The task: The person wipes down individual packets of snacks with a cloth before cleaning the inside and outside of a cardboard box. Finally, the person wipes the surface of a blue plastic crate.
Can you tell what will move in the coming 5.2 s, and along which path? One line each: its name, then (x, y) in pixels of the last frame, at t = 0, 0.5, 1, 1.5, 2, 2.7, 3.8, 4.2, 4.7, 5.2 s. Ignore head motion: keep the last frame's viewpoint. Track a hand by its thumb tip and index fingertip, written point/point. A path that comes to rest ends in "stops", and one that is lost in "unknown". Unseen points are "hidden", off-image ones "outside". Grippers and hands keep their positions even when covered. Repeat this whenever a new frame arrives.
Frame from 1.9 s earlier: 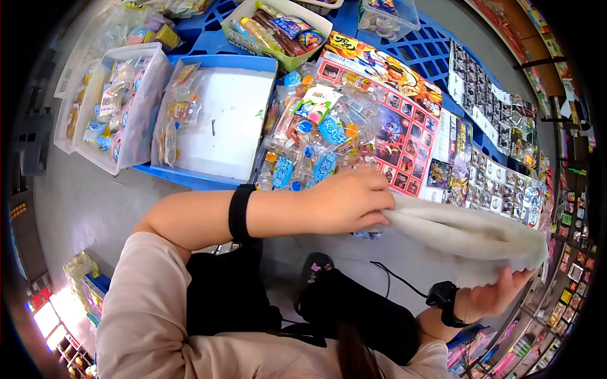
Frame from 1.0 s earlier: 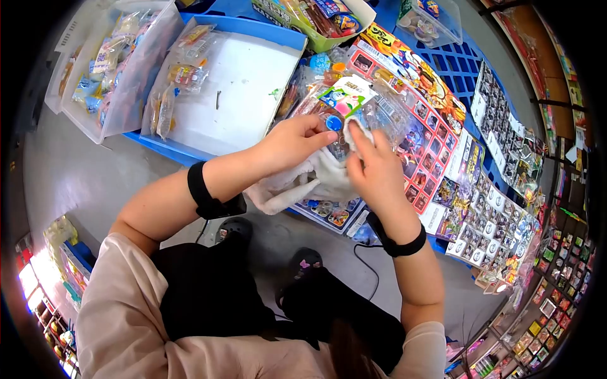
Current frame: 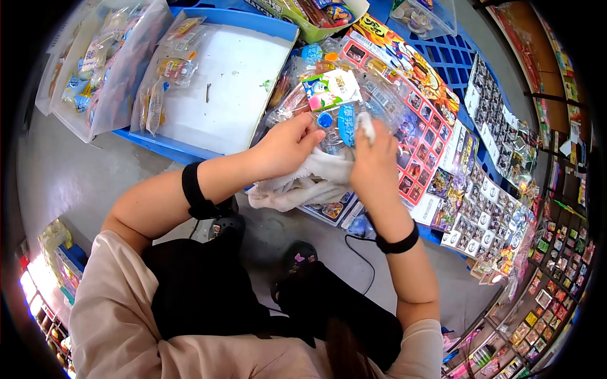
white cleaning cloth: (308, 180) (312, 183) (388, 190) (370, 170) (330, 193) (363, 211) (317, 196) (313, 201) (297, 202) (298, 197)
clear packet of red and yellow candy: (175, 68) (175, 68) (175, 68) (175, 68) (175, 68) (209, 81) (320, 154) (316, 164) (318, 133) (321, 132)
left hand: (321, 133)/(310, 136) (324, 136)/(316, 132) (303, 194)/(325, 167) (318, 176)/(352, 173) (228, 105)/(248, 75) (200, 81)/(223, 48) (328, 97)/(363, 113) (333, 102)/(359, 116) (322, 78)/(347, 78) (333, 103)/(340, 87)
right hand: (357, 147)/(357, 126) (366, 136)/(363, 113) (444, 183)/(444, 159) (415, 188)/(441, 166) (410, 207)/(404, 199) (452, 238)/(448, 223) (347, 142)/(353, 125) (346, 152)/(348, 139) (324, 193)/(322, 186) (308, 188)/(305, 185)

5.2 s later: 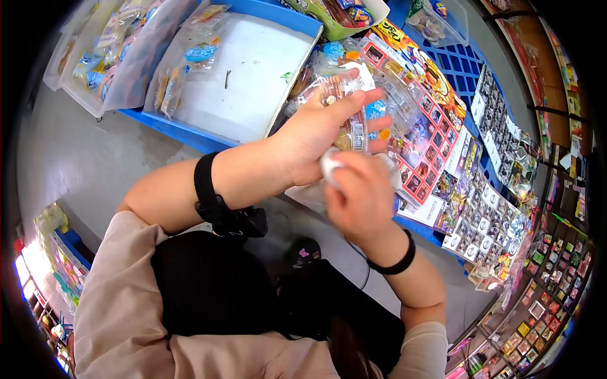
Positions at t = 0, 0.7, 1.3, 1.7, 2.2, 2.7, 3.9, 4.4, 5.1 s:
white cleaning cloth: (324, 180) (369, 172) (329, 183) (371, 201) (332, 196) (371, 179) (334, 192) (326, 191) (321, 189)
clear packet of red and yellow candy: (347, 121) (345, 151) (335, 130) (351, 166) (355, 169) (342, 135) (341, 155) (346, 125) (356, 115)
left hand: (364, 93)/(367, 81) (365, 112)/(377, 125) (342, 73)/(365, 91) (351, 213)/(375, 217) (352, 140)/(361, 139) (349, 109)/(347, 108) (352, 99)/(372, 126) (351, 81)/(370, 103) (362, 110)/(370, 113)
right hand: (333, 173)/(335, 167) (398, 137)/(418, 127) (344, 179)/(340, 166) (372, 163)/(354, 147) (370, 173)/(363, 152) (405, 156)/(429, 134) (361, 142)/(361, 124) (342, 166)/(335, 149) (331, 178)/(326, 161)

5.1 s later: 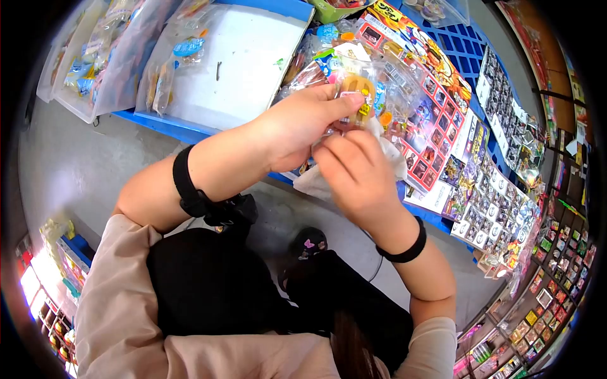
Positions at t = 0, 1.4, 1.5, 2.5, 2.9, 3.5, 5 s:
white cleaning cloth: (318, 180) (351, 173) (350, 173) (355, 177) (367, 177) (368, 180) (370, 174)
clear packet of red and yellow candy: (353, 98) (353, 71) stops
clear packet of red and yellow candy: (193, 8) (200, 4) (199, 4) (416, 120) (383, 142) (387, 142) (378, 139)
left hand: (358, 92)/(369, 95) (198, 6)/outside (198, 10)/(184, 2) (357, 159)/(400, 100) (340, 162)/(387, 117) (334, 157)/(388, 118) (353, 157)/(375, 112)
right hand: (328, 168)/(321, 149) (385, 185)/(378, 171) (384, 184)/(377, 170) (378, 164)/(376, 141) (395, 150)/(399, 130) (402, 146)/(410, 123) (418, 140)/(421, 119)

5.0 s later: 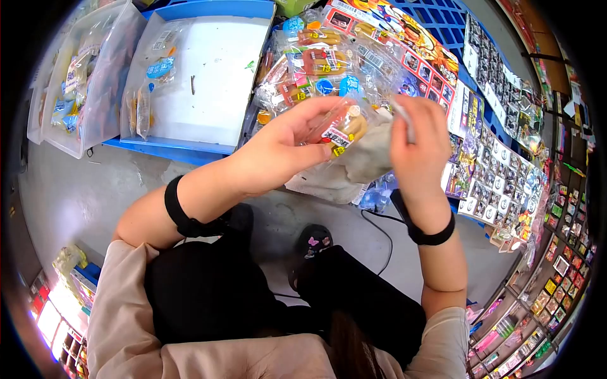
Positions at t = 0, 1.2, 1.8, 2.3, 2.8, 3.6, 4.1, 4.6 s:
white cleaning cloth: (353, 166) (332, 169) (351, 166) (338, 183) (325, 186) (350, 152) (365, 151) (319, 178)
clear packet of red and yellow candy: (341, 130) (315, 105) (323, 138) (334, 139) (321, 154) (323, 124) (325, 90) (317, 94)
left hand: (329, 152)/(348, 99) (302, 71)/(327, 63) (336, 123)/(342, 103) (342, 141)/(351, 122) (323, 105)/(353, 113) (318, 74)/(355, 84) (333, 90)/(355, 99) (328, 96)/(351, 102)
right hand: (401, 121)/(399, 98) (365, 168)/(359, 153) (385, 138)/(393, 120) (363, 136)/(360, 116) (344, 145)/(340, 123) (318, 180)/(306, 161) (324, 168)/(313, 150) (354, 160)/(346, 143)

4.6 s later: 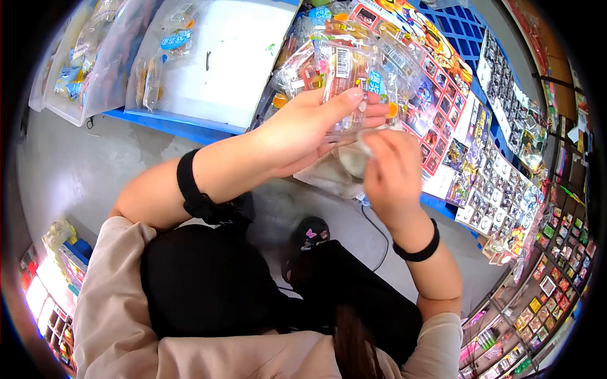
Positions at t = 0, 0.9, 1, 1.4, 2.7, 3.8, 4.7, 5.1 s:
white cleaning cloth: (337, 168) (350, 170) (344, 172) (347, 161) (425, 197) (400, 175) (383, 105) (381, 102)
clear packet of red and yellow candy: (344, 83) (359, 119) (353, 113) (333, 118) (349, 54) stops
clear snack packet with blue label: (152, 83) (152, 83) (152, 83) (152, 83) (152, 83) hidden (337, 115) (337, 133)
left hand: (358, 86)/(376, 96) (368, 131)/(379, 106) (361, 113)/(366, 91) (342, 80)/(362, 86) (393, 170)/(414, 147) (164, 80)/(142, 63) (348, 77)/(368, 72) (358, 96)/(368, 91)
right hand: (373, 154)/(369, 135) (402, 126)/(409, 114) (377, 138)/(377, 123) (359, 178)/(350, 169) (467, 227)/(474, 218) (469, 191)/(426, 170) (376, 134)/(387, 103) (372, 125)/(383, 97)

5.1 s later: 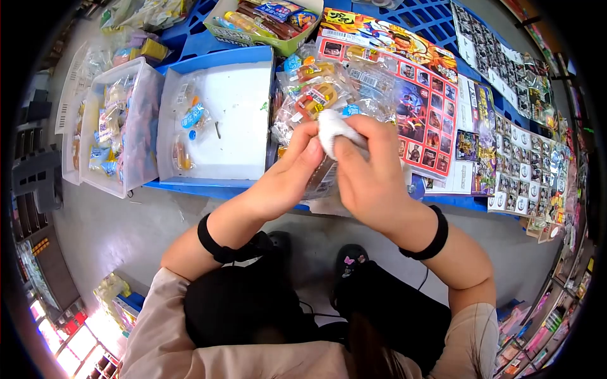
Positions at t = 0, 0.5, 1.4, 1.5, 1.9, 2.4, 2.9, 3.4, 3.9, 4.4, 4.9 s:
white cleaning cloth: (339, 135) (335, 168) (321, 164) (332, 168) (349, 163) (343, 165) (323, 144) (344, 138) (316, 184) (315, 164) (319, 175)
clear snack packet with blue label: (321, 171) (303, 133) (306, 128) (298, 131) (324, 138) (302, 164) (312, 180) (317, 172) (304, 148) (300, 152) (296, 140)
left hand: (318, 138)/(335, 127) (275, 103)/(321, 104) (277, 102)/(327, 104) (268, 99)/(320, 100) (286, 103)/(317, 98) (259, 107)/(327, 107) (288, 129)/(342, 119) (297, 117)/(341, 120) (274, 99)/(332, 109) (275, 103)/(335, 114) (264, 98)/(322, 99)
right hand: (341, 156)/(335, 132) (328, 189)/(323, 172) (319, 197)/(314, 188) (337, 194)/(331, 184) (330, 188)/(355, 120) (342, 182)/(342, 137) (330, 173)/(316, 151) (346, 161)/(335, 140) (307, 205)/(302, 194) (318, 193)/(309, 180) (327, 203)/(320, 191)

